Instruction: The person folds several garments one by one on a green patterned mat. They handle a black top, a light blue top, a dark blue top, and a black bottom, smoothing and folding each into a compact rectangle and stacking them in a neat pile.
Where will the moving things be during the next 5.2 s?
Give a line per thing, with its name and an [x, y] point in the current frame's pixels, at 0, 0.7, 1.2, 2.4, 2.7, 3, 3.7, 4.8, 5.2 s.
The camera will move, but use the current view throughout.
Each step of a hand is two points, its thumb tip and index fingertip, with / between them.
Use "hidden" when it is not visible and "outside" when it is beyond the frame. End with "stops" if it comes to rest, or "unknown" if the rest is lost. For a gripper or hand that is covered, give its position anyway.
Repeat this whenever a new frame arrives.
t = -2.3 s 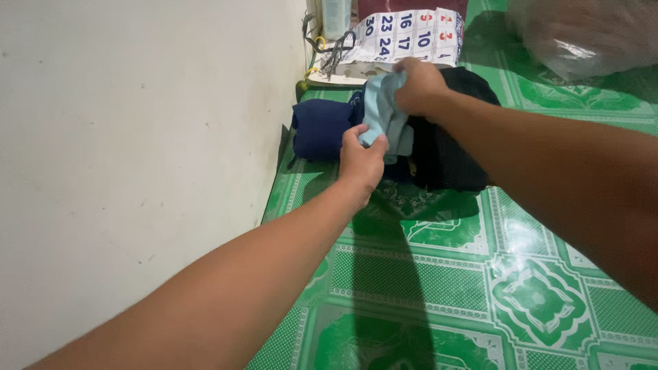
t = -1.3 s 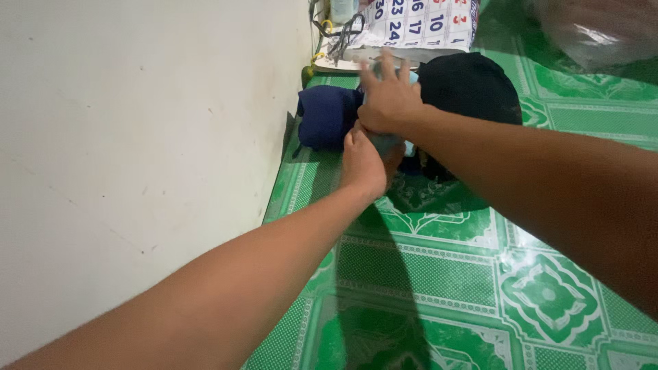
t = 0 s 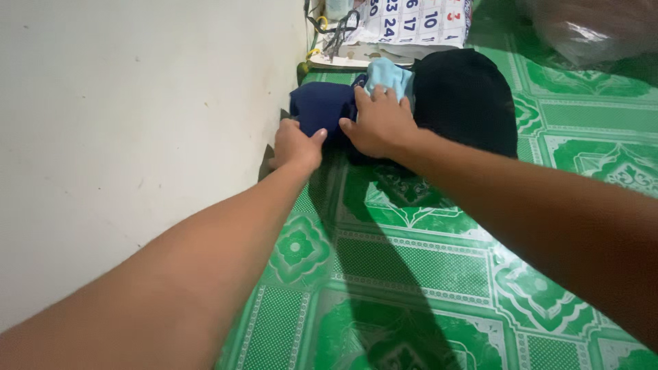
navy blue shorts with Justice logo: [322, 111] [329, 196] [370, 257] [423, 314] [448, 341] [446, 309] [462, 347] [447, 316] [432, 270]
left hand: [322, 133]/[295, 125] [344, 219]/[327, 205] [351, 263]/[356, 286] [401, 356]/[364, 337] outside/[420, 366] [348, 317]/[322, 277] [331, 281]/[326, 297] [360, 287]/[325, 274] [341, 232]/[308, 208]
right hand: [343, 123]/[360, 87] [364, 198]/[376, 187] [416, 255]/[397, 234] [410, 300]/[455, 291] [425, 341]/[418, 280] [447, 327]/[449, 284] [511, 317]/[502, 284] [486, 291]/[527, 268] [487, 251]/[500, 222]

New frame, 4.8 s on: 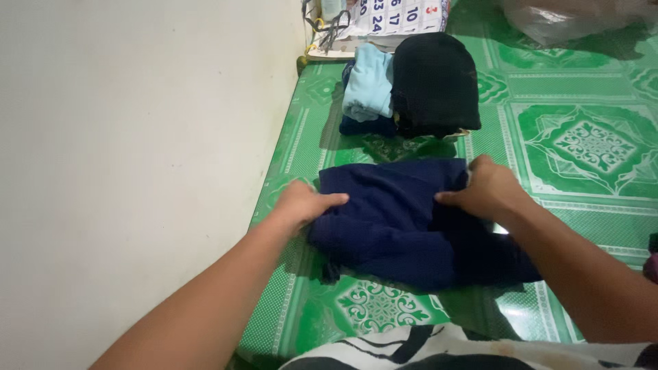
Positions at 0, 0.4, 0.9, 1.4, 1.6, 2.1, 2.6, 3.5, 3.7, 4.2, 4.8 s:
navy blue shorts with Justice logo: [411, 221] [398, 185] [393, 192] [400, 219] [401, 238] [392, 243] [392, 247] [376, 239] [377, 244] [370, 226] [363, 214]
left hand: [342, 202]/[314, 201] [326, 162]/[300, 148] [351, 240]/[343, 208] [359, 258]/[341, 253] [349, 219]/[337, 234] [340, 245]/[314, 201] [328, 170]/[285, 165] [341, 202]/[322, 173] [335, 196]/[324, 165] [338, 234]/[341, 205] [376, 290]/[359, 249]
right hand: [441, 198]/[474, 181] [436, 161]/[445, 139] [421, 235]/[433, 211] [436, 267]/[454, 255] [423, 242]/[438, 251] [404, 201]/[405, 175] [419, 168]/[429, 157] [376, 192]/[367, 163] [378, 190]/[372, 166] [393, 211]/[397, 202] [396, 262]/[387, 233]

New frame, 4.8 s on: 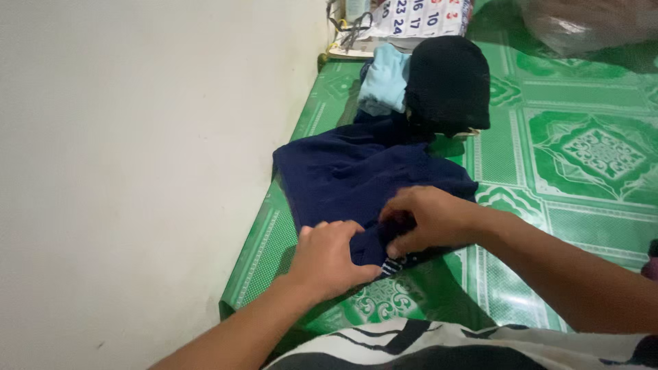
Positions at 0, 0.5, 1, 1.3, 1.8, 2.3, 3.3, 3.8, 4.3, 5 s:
navy blue shorts with Justice logo: [368, 200] [379, 218] [375, 201] [375, 217] [379, 193] [382, 211] [388, 215] [394, 230] [385, 222] [380, 224]
left hand: [376, 273]/[362, 235] [332, 297]/[344, 262] [331, 217]/[326, 202] [325, 276]/[334, 245] [298, 173]/[331, 178] [324, 225]/[333, 223] [321, 203]/[338, 207] [324, 178]/[342, 188] [322, 184]/[296, 166] [391, 235]/[367, 191]
right hand: [398, 249]/[391, 221] [492, 282]/[487, 274] [443, 196]/[442, 189] [459, 247]/[451, 242] [434, 159]/[433, 154] [431, 207]/[436, 205] [434, 189]/[434, 188] [438, 170]/[431, 176] [433, 168]/[449, 153] [385, 196]/[386, 167]

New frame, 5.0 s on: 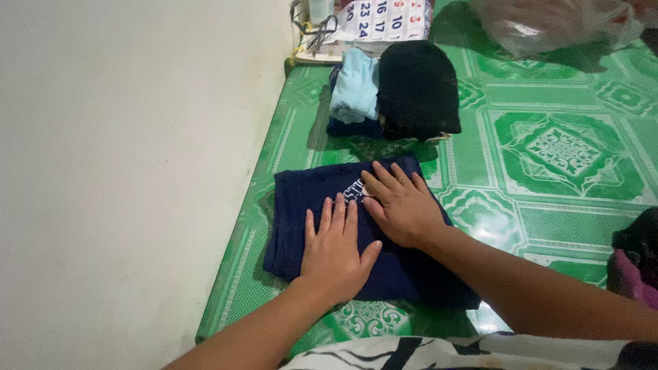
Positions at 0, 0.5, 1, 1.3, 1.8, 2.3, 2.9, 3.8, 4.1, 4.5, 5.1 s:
navy blue shorts with Justice logo: [365, 232] [373, 236] [376, 229] [360, 224] [373, 229] [365, 229] [360, 211] [361, 217] [363, 217] [354, 213] [361, 207]
left hand: [377, 243]/[350, 199] [372, 257]/[357, 213] [313, 233]/[342, 207] [315, 194]/[348, 175] [355, 253]/[339, 215] [363, 327]/[364, 279] [346, 258]/[336, 250] [294, 240]/[283, 241] [308, 216]/[301, 206] [370, 263]/[367, 232] [359, 244]/[358, 234]
right hand: [369, 203]/[368, 173] [365, 178]/[364, 150] [420, 177]/[433, 175] [432, 210]/[445, 210] [428, 211]/[431, 191] [369, 242]/[366, 206] [428, 258]/[398, 228] [424, 216]/[427, 212] [425, 211]/[425, 206] [407, 227]/[404, 217] [401, 243]/[391, 220]

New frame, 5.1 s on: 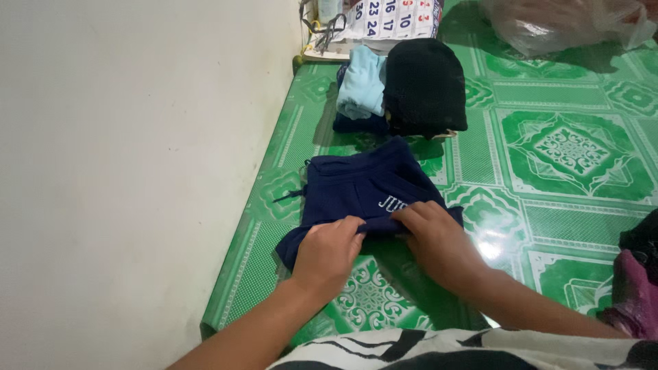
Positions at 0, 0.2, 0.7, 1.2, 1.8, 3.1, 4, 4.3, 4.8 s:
navy blue shorts with Justice logo: [365, 200] [364, 199] [366, 217] [368, 221] [372, 224] [376, 219] [370, 217] [367, 225] [370, 245]
left hand: [362, 236]/[361, 227] [362, 222]/[357, 218] [359, 235]/[342, 244] [359, 235]/[335, 241] [357, 228]/[331, 240] [388, 240]/[373, 223] [335, 203]/[320, 209] [308, 194]/[311, 193] [340, 204]/[310, 210]
right hand: [404, 237]/[394, 214] [395, 221]/[400, 208] [390, 229]/[407, 232] [390, 228]/[408, 233] [391, 227]/[411, 241] [418, 249]/[412, 218] [394, 183]/[398, 185] [406, 197]/[403, 193] [416, 228]/[413, 226]

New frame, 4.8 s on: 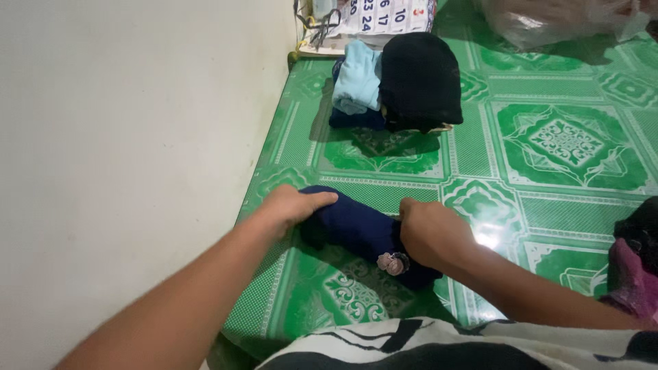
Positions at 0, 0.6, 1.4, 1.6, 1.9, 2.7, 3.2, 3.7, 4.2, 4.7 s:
navy blue shorts with Justice logo: [365, 236] [359, 224] [303, 156] [301, 147] [292, 125] [307, 72] stops
left hand: [334, 197]/[304, 204] [309, 166]/[300, 170] [325, 196]/[279, 176] [324, 190]/[271, 165] [312, 169]/[266, 140] [323, 105]/[283, 85] [326, 100]/[287, 78] [316, 104]/[296, 79] [357, 152]/[332, 110] [397, 179]/[385, 130]
right hand: [411, 218]/[407, 216] [366, 267]/[350, 210] [301, 180]/[312, 141] [308, 179]/[322, 142] [300, 154]/[311, 122] [327, 125]/[329, 113] [338, 123]/[342, 93] [350, 130]/[342, 103] [365, 152]/[368, 122] [402, 184]/[422, 146]

